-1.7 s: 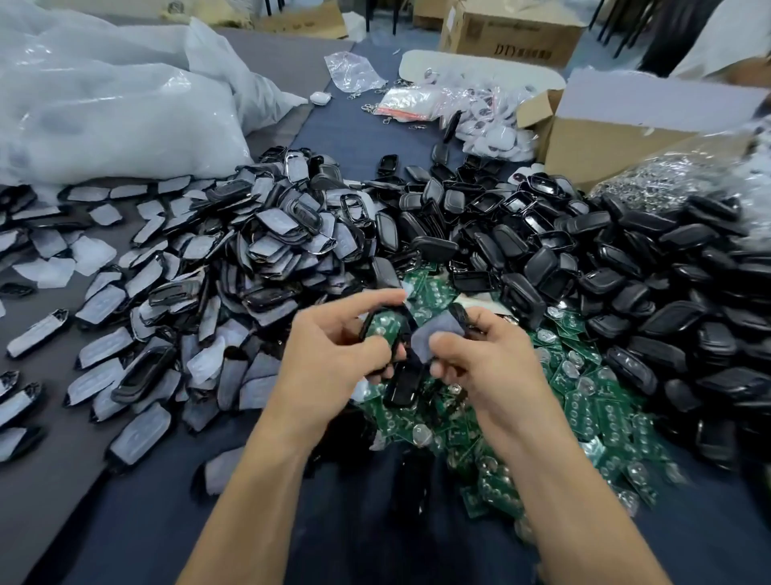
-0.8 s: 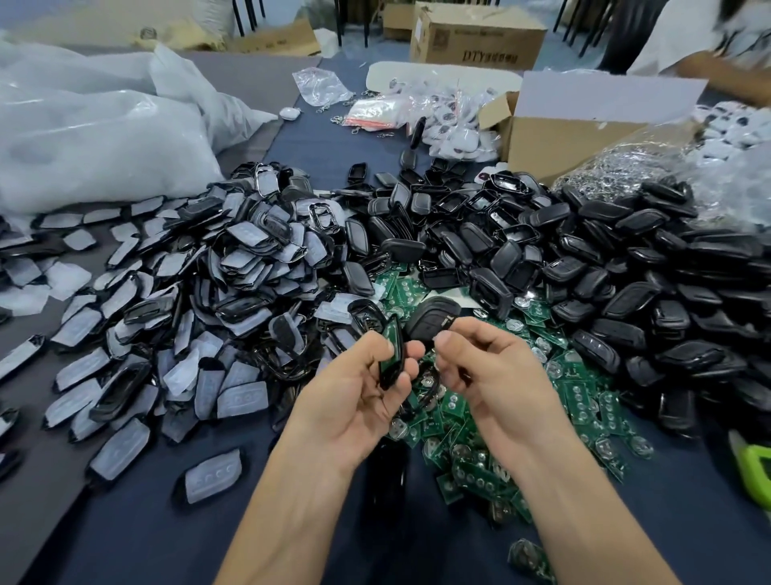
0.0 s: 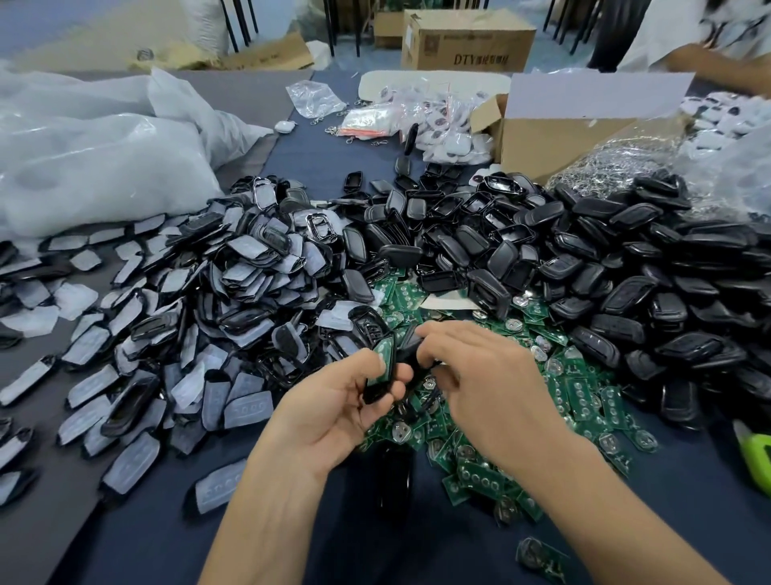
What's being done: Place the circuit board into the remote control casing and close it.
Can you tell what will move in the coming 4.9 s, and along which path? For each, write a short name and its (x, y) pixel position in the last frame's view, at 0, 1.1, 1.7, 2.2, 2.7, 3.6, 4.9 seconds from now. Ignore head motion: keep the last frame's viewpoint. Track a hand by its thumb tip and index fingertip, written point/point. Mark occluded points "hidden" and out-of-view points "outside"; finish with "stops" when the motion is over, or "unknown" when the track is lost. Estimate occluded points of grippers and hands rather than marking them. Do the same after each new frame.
black remote casing half with circuit board: (381, 367) (397, 353) (407, 376) (418, 385) (424, 390) (436, 381) (439, 370)
black remote cover with protective film: (411, 343) (408, 351) (413, 376) (425, 385) (431, 391) (443, 381) (445, 368)
left hand: (394, 372)/(403, 371) (399, 361)/(415, 348) (410, 406)/(413, 368) (414, 385)/(433, 365) (420, 392)/(442, 369) (425, 374)/(438, 353) (430, 336)/(460, 343)
right hand: (444, 379)/(426, 367) (402, 388)/(404, 351) (405, 414)/(404, 370) (414, 412)/(411, 364) (417, 419)/(416, 362) (435, 398)/(433, 348) (444, 375)/(432, 366)

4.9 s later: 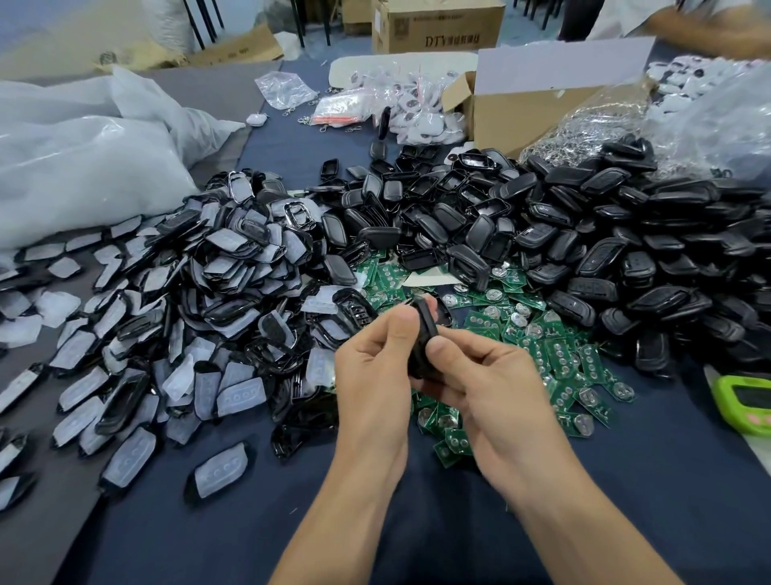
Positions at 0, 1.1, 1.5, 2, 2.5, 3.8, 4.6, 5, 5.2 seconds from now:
black remote casing half: (442, 312) (442, 312) (436, 305) (447, 294) (414, 294) (421, 284) (405, 293) (420, 308) (430, 299)
green circuit board: hidden hidden hidden hidden hidden (462, 279) (474, 292) (446, 305) (449, 307)
left hand: (410, 306)/(439, 311) (361, 315)/(384, 310) (364, 309)/(377, 290) (418, 314)/(427, 286) (413, 299)/(422, 279) (411, 284)/(426, 270) (412, 291)/(417, 313) (422, 322)/(412, 336) (438, 313)/(440, 314)
right hand: (426, 343)/(414, 335) (585, 226)/(543, 239) (425, 312)/(442, 299) (447, 315)/(445, 303) (451, 334)/(440, 312) (455, 286)/(456, 278) (466, 280)/(474, 279) (440, 296)/(440, 287) (448, 292)/(451, 293)

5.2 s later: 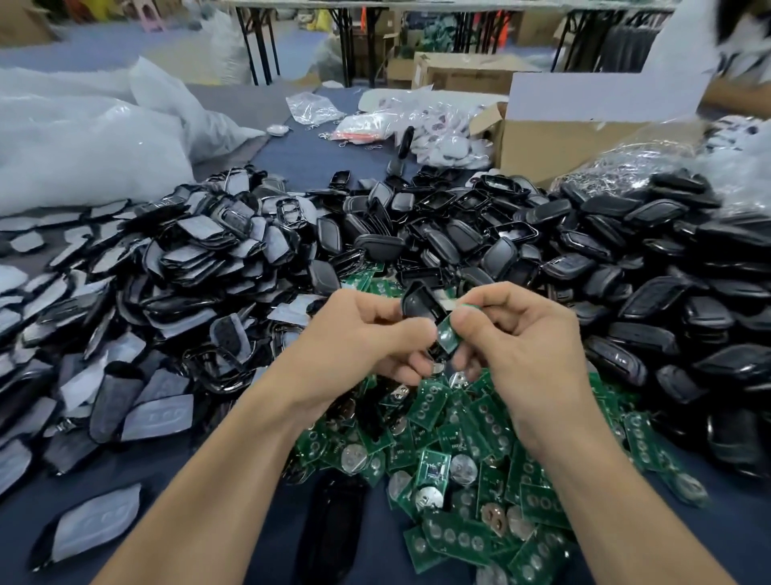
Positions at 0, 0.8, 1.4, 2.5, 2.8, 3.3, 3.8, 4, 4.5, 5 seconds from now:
black remote casing half: (423, 314) (445, 316) (447, 312) (449, 315) (449, 310) (456, 303) (441, 321) (438, 321) (206, 250) (195, 245)
green circuit board: (449, 333) (457, 316) (455, 324) (457, 322) (457, 318) (459, 308) (443, 325) (440, 324) (200, 247) (190, 242)
left hand: (434, 339)/(437, 341) (420, 340)/(447, 321) (429, 347)/(457, 330) (431, 350)/(458, 337) (446, 332)/(457, 328) (448, 320)/(459, 316) (440, 343)/(463, 313) (440, 337)/(457, 313) (217, 263)/(189, 234) (213, 260)/(176, 225)
right hand: (451, 313)/(454, 313) (464, 309)/(456, 299) (465, 313)/(452, 310) (461, 307)/(460, 311) (460, 308)/(462, 296) (456, 305)/(478, 278) (440, 337)/(441, 316) (440, 337)/(436, 307) (331, 303)/(313, 312) (307, 322)/(317, 304)

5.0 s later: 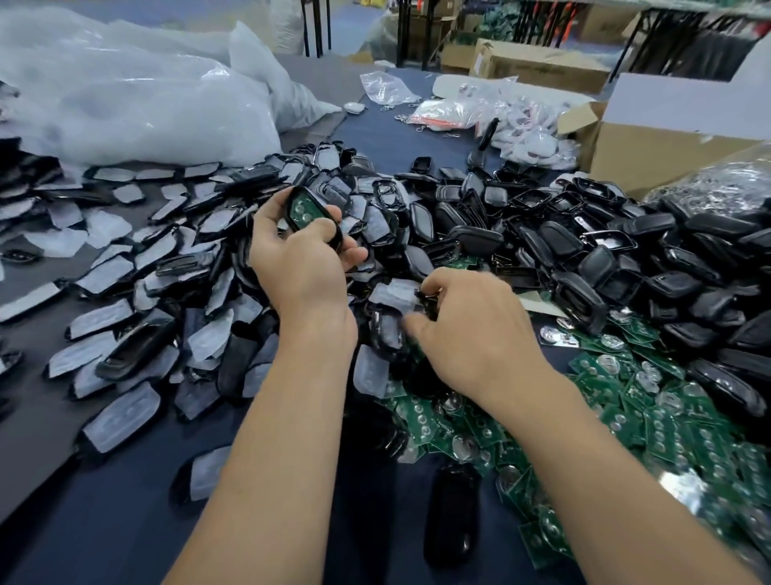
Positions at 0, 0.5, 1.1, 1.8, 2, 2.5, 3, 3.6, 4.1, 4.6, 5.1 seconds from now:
black remote casing half: (312, 217) (297, 213) (303, 216) (311, 217) (312, 217) (315, 218) (314, 223) (466, 272) (461, 283) (465, 289) (464, 289)
green circuit board: (308, 213) (292, 209) (300, 211) (307, 213) (309, 214) (313, 215) (310, 220) (466, 262) (462, 276) (467, 283) (466, 285)
black remote cover with protective film: hidden hidden hidden hidden hidden (391, 336) (392, 319) (509, 293) (503, 298) (510, 294) (509, 292)
left hand: (325, 234)/(299, 195) (311, 230)/(283, 190) (318, 231)/(292, 193) (326, 233)/(302, 195) (328, 232)/(304, 195) (329, 234)/(306, 197) (328, 237)/(306, 201) (490, 290)/(497, 280) (497, 285)/(491, 295) (499, 297)/(503, 308) (505, 298)/(497, 308)
right hand: (408, 306)/(416, 289) (376, 327)/(370, 316) (405, 317)/(419, 300) (407, 330)/(412, 287) (434, 317)/(418, 291) (397, 329)/(379, 308) (390, 322)/(393, 313) (499, 301)/(501, 298) (498, 306)/(500, 309) (505, 310)/(504, 305) (507, 305)/(525, 292)

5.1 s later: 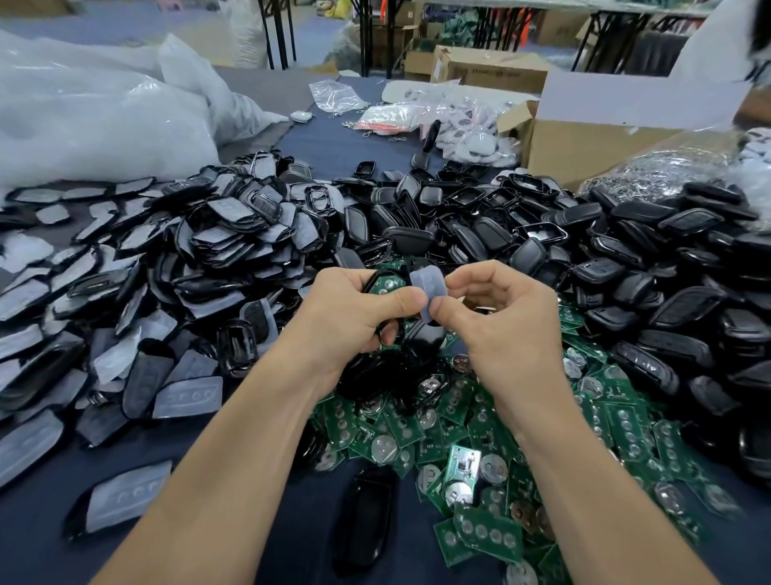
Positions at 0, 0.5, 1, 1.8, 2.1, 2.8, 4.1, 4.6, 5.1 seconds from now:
black remote casing half: (385, 291) (388, 293) (386, 285) (373, 279) (382, 278) (393, 281) (428, 295) (431, 299) (424, 310)
green circuit board: (387, 286) (389, 289) (388, 280) (375, 273) (382, 272) (390, 282) hidden hidden hidden
left hand: (426, 297)/(418, 307) (426, 306)/(419, 312) (429, 289)/(400, 309) (414, 287)/(395, 305) (422, 283)/(427, 287) (386, 252)/(434, 262) (428, 313)/(429, 262) (441, 325)/(436, 267) (416, 289)/(429, 275)
right hand: (427, 303)/(443, 290) (430, 306)/(445, 290) (424, 317)/(433, 307) (433, 298)/(421, 308) (440, 308)/(414, 285) (442, 300)/(426, 278) (426, 317)/(431, 267) (424, 322)/(434, 272) (439, 304)/(427, 283)

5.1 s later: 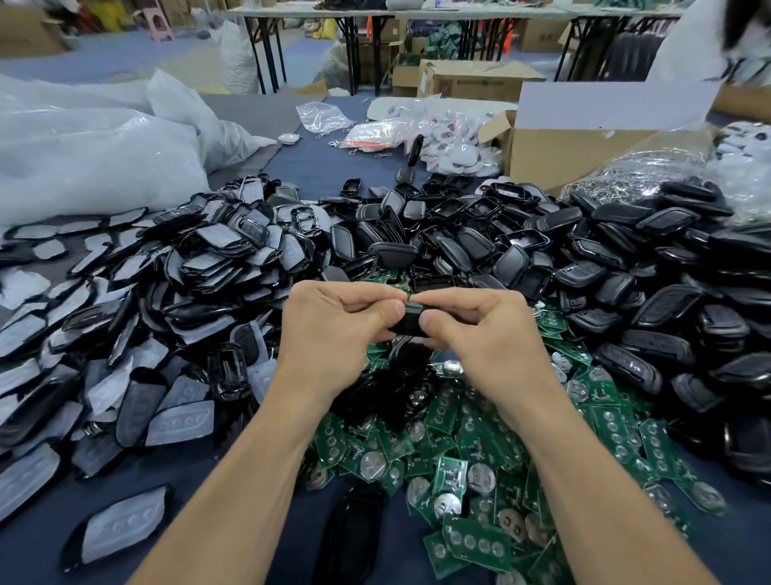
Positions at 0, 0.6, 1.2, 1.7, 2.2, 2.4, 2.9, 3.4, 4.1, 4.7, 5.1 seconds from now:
black remote casing half: (408, 322) (406, 296) hidden hidden hidden hidden hidden hidden hidden hidden hidden
black remote cover with protective film: (412, 317) (414, 294) hidden hidden hidden hidden hidden hidden hidden hidden hidden
black remote casing half: hidden hidden hidden hidden (441, 330) (437, 326) (418, 308) (363, 279) (383, 283) (417, 295) (422, 295)
green circuit board: hidden hidden hidden hidden hidden hidden hidden hidden (463, 304) (446, 298) (434, 301)
left hand: (400, 302)/(409, 288) (408, 261)/(436, 274) (347, 247)/(387, 262) (434, 349)/(430, 312) (387, 315)/(404, 290) (392, 306)/(408, 286) (434, 328)/(432, 239) (356, 274)/(365, 247) (397, 281)/(375, 251) (414, 297)/(418, 250) (408, 301)/(433, 274)
right hand: (423, 315)/(410, 295) (406, 307)/(400, 293) (566, 225)/(532, 232) (467, 326)/(451, 291) (454, 302)/(456, 281) (429, 328)/(427, 311) (438, 280)/(431, 327) (430, 425)/(429, 388) (479, 287)/(458, 306) (447, 297)/(439, 280) (445, 296)/(441, 273)

